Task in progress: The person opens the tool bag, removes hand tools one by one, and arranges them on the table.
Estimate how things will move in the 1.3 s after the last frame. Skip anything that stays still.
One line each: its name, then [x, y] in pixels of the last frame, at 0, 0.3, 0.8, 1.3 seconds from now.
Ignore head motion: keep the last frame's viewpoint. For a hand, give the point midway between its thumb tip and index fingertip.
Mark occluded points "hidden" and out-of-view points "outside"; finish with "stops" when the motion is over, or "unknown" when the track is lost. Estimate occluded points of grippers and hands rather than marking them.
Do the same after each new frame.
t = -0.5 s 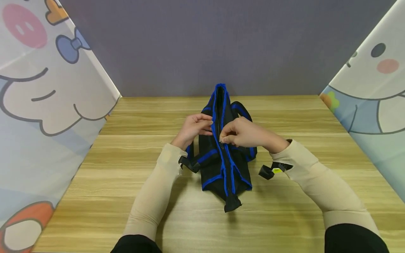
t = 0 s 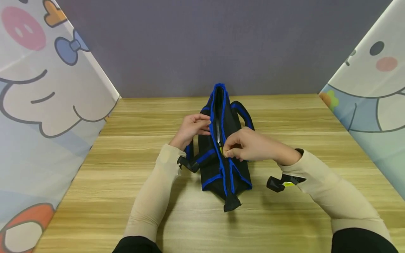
right hand: [228, 158] [229, 170] [230, 191] [235, 205]

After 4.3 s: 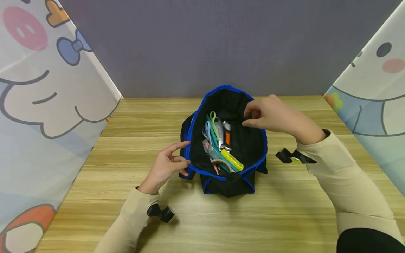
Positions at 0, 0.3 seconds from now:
right hand: [246, 122] [234, 113]

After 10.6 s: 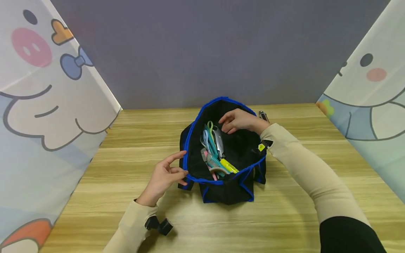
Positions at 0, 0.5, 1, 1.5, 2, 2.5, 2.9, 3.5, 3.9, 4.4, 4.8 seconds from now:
silver utility knife with ring end: [219, 143] [219, 143] [219, 143] [220, 143] [221, 137] [223, 128] [225, 125] [226, 124] [226, 129] [223, 125] [230, 118]
right hand: [222, 127] [220, 133] [218, 136] [218, 140] [219, 131] [223, 125] [224, 126] [227, 126] [227, 123] [228, 125] [238, 121]

